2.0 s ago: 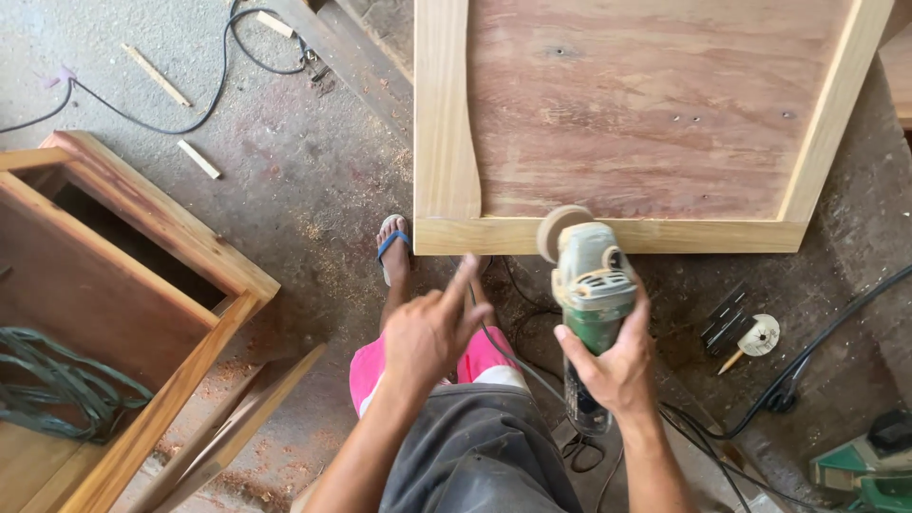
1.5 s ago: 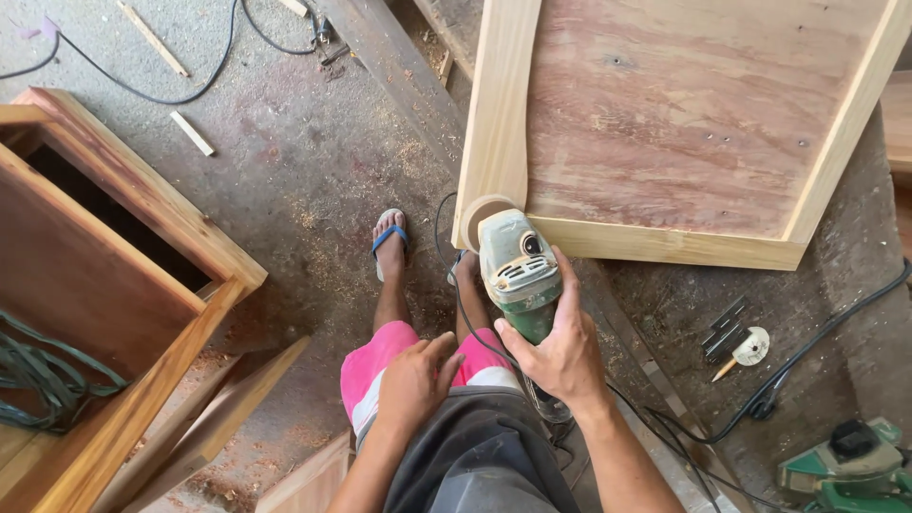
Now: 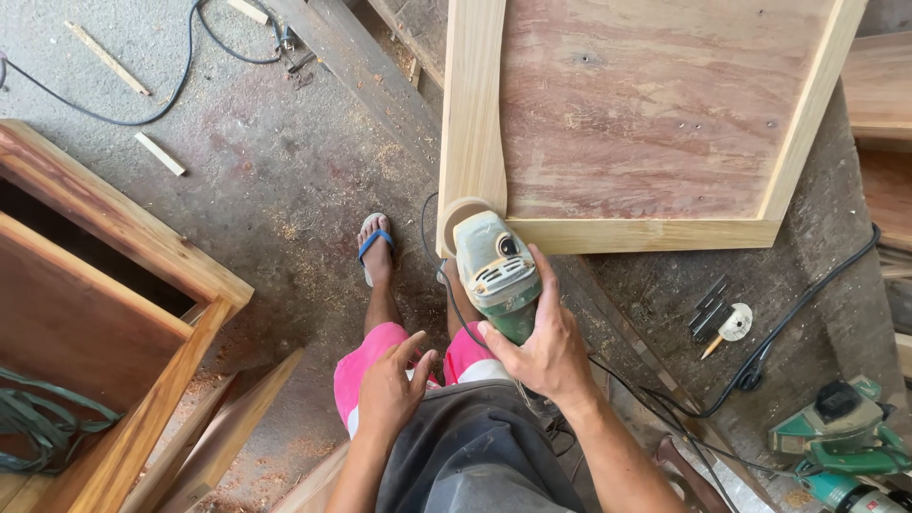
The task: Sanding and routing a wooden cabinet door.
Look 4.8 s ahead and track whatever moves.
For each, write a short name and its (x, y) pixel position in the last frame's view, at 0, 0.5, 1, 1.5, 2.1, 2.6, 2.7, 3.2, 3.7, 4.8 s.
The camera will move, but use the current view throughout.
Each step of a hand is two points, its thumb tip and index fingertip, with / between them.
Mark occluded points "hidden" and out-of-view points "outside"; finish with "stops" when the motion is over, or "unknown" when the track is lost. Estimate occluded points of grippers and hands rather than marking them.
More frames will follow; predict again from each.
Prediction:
green angle grinder with sanding disc: (507, 299) (521, 284) (532, 302) (622, 294) (690, 295) (712, 292) (712, 291) (669, 290) (622, 294) (528, 308)
left hand: (434, 356)/(422, 333) (434, 352)/(423, 331) (446, 354)/(436, 333) (481, 346)/(469, 327) (498, 338)/(486, 319) (503, 341)/(491, 321) (501, 342)/(490, 321) (480, 344)/(466, 325) (450, 353)/(437, 335) (442, 364)/(431, 342)
right hand: (484, 326)/(538, 244) (500, 311)/(553, 233) (518, 329)/(571, 258) (599, 311)/(656, 257) (660, 304)/(723, 267) (684, 298)/(744, 267) (682, 299)/(745, 266) (638, 300)/(703, 256) (592, 306)/(660, 257) (509, 331)/(567, 263)

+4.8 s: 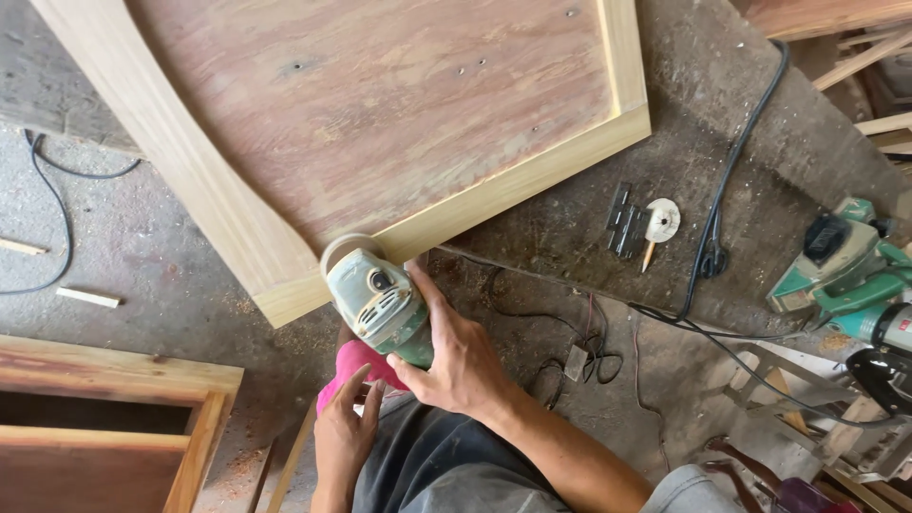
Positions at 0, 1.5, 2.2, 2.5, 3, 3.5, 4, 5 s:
wooden cabinet door with arched frame: (378, 83) (378, 83) (378, 83) (378, 83) (378, 83) (378, 83) (376, 118) (253, 23)
green angle grinder with sanding disc: (399, 328) (667, 249) (645, 239) (607, 226) (628, 235) (647, 240) (635, 226) (489, 282)
left hand: (382, 385)/(367, 366) (454, 222)/(425, 178) (336, 311)/(288, 259) (513, 316)/(504, 284) (427, 255)/(427, 247) (460, 300)/(414, 273) (381, 241)/(296, 243) (338, 324)/(265, 282)
right hand: (394, 356)/(422, 265) (642, 259)/(679, 211) (631, 253)/(633, 207) (603, 236)/(584, 203) (623, 240)/(601, 207) (641, 246)/(627, 208) (630, 242)/(621, 206) (471, 308)/(501, 234)

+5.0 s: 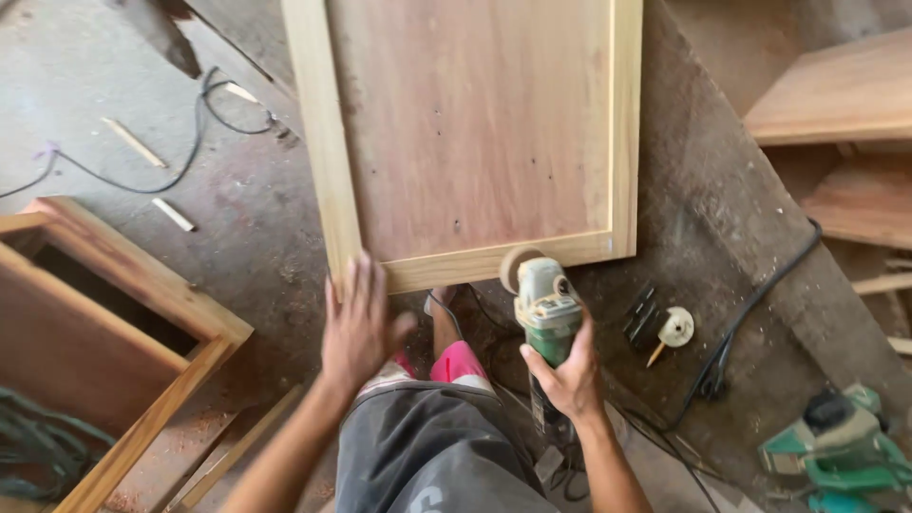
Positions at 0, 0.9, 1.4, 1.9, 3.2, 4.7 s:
wooden cabinet door with arched frame: (473, 93) (488, 137) stops
green angle grinder with sanding disc: (550, 332) (457, 336) (406, 339) (465, 318) (631, 295) (536, 292)
left hand: (413, 320)/(375, 264) (440, 346)/(456, 322) (389, 352)/(413, 329) (444, 332)/(464, 311) (612, 299)/(616, 286) (515, 300)/(526, 283)
right hand: (528, 347)/(573, 297) (437, 356)/(484, 295) (382, 359)/(434, 292) (443, 340)/(496, 279) (606, 309)/(663, 268) (513, 309)/(566, 255)

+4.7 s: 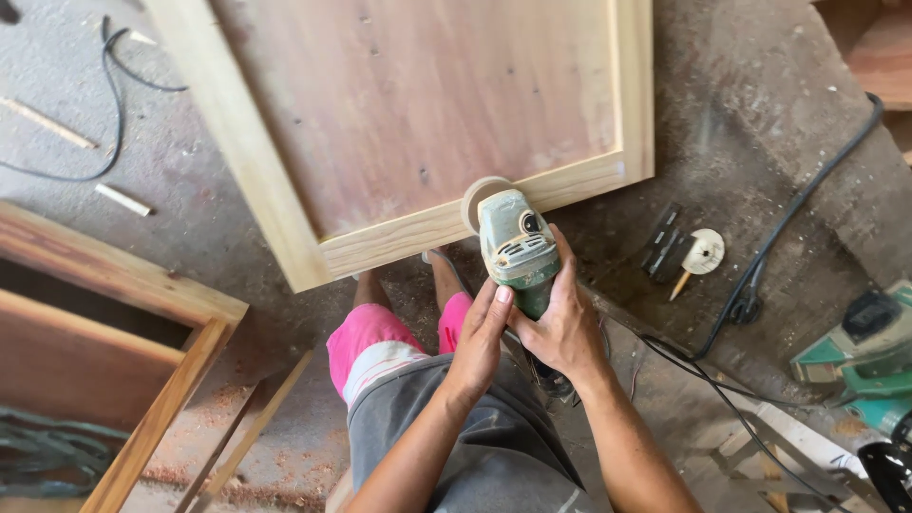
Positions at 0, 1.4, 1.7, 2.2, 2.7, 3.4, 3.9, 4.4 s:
wooden cabinet door with arched frame: (428, 88) (428, 88) (428, 88) (428, 88) (428, 88) (371, 36) outside outside
green angle grinder with sanding disc: (527, 278) (403, 328) (475, 295) (584, 259) (663, 239) (660, 288) (630, 275) (596, 296)
left hand: (504, 289)/(514, 260) (396, 370)/(399, 354) (414, 348)/(410, 335) (457, 324)/(449, 314) (480, 258)/(454, 238) (376, 246)/(373, 248) (413, 190)/(330, 201) (368, 163)/(306, 131)
right hand: (503, 301)/(560, 226) (394, 355)/(435, 266) (458, 320)/(504, 246) (562, 276)/(619, 213) (628, 255)/(692, 199) (633, 299)/(680, 246) (608, 295)/(645, 230) (570, 321)/(605, 245)

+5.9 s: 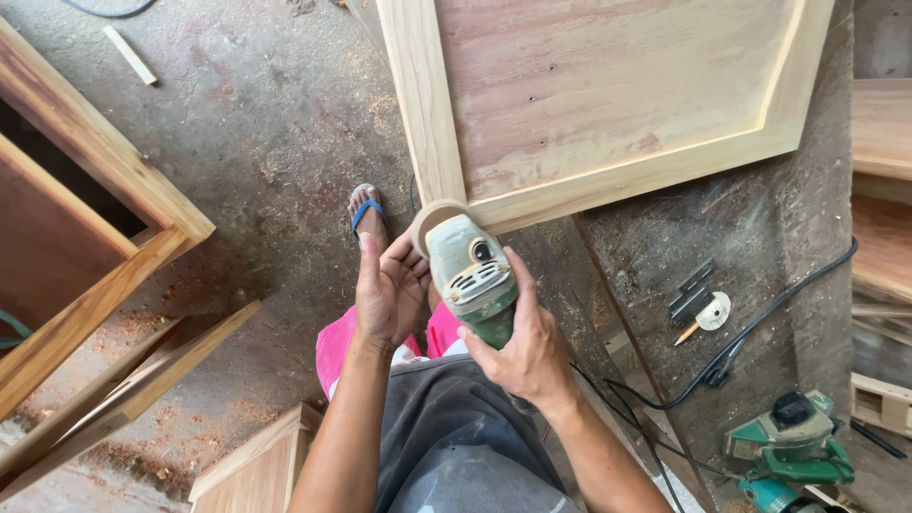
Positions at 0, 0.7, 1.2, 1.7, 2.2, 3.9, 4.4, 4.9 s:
wooden cabinet door with arched frame: (606, 64) (606, 64) (606, 64) (615, 17) outside (596, 66) (585, 61) (558, 69)
green angle grinder with sanding disc: (486, 306) (549, 282) (648, 253) (600, 440) (517, 483) (504, 447) (520, 445) (535, 443)
left hand: (359, 235)/(430, 222) (353, 236)/(421, 220) (304, 201)/(369, 190) (371, 89)/(395, 99) (823, 68)/outside (445, 140)/(455, 150) (411, 62)/(413, 73) (528, 277)/(562, 270)
right hand: (465, 329)/(514, 245) (526, 302)/(581, 228) (622, 269)/(679, 218) (590, 428)/(625, 413) (502, 468)/(519, 467) (491, 438)/(497, 434) unknown

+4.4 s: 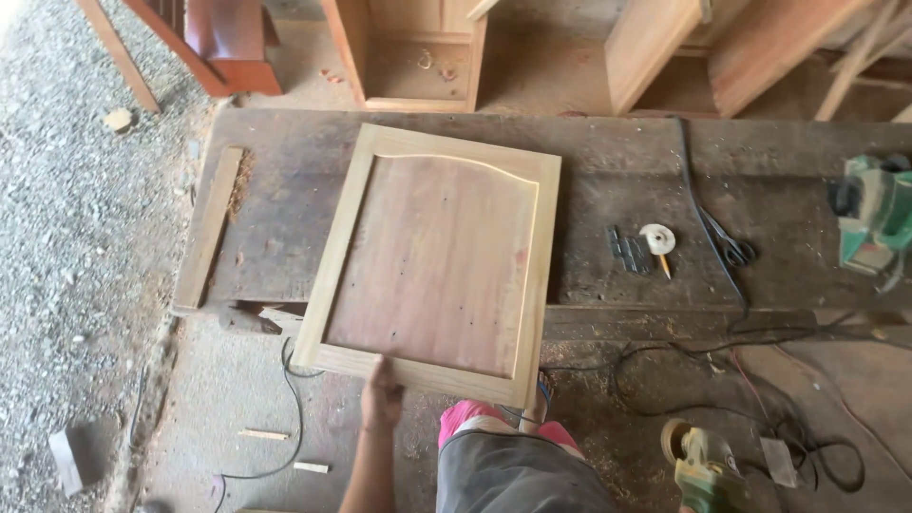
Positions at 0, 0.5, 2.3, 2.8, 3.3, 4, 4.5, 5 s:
wooden cabinet door with arched frame: (439, 256) (437, 270) (437, 270) (437, 270) (434, 311) (447, 302) (441, 312) (485, 248)
green angle grinder with sanding disc: (721, 464) (741, 448) hidden hidden (774, 256) stops
left hand: (378, 358)/(385, 359) (499, 385)/(515, 358) (602, 369)/(591, 369) (487, 407)/(480, 407) (349, 336)/(338, 334) (337, 286)/(336, 288) (311, 383)/(294, 393) (404, 387)/(412, 409)

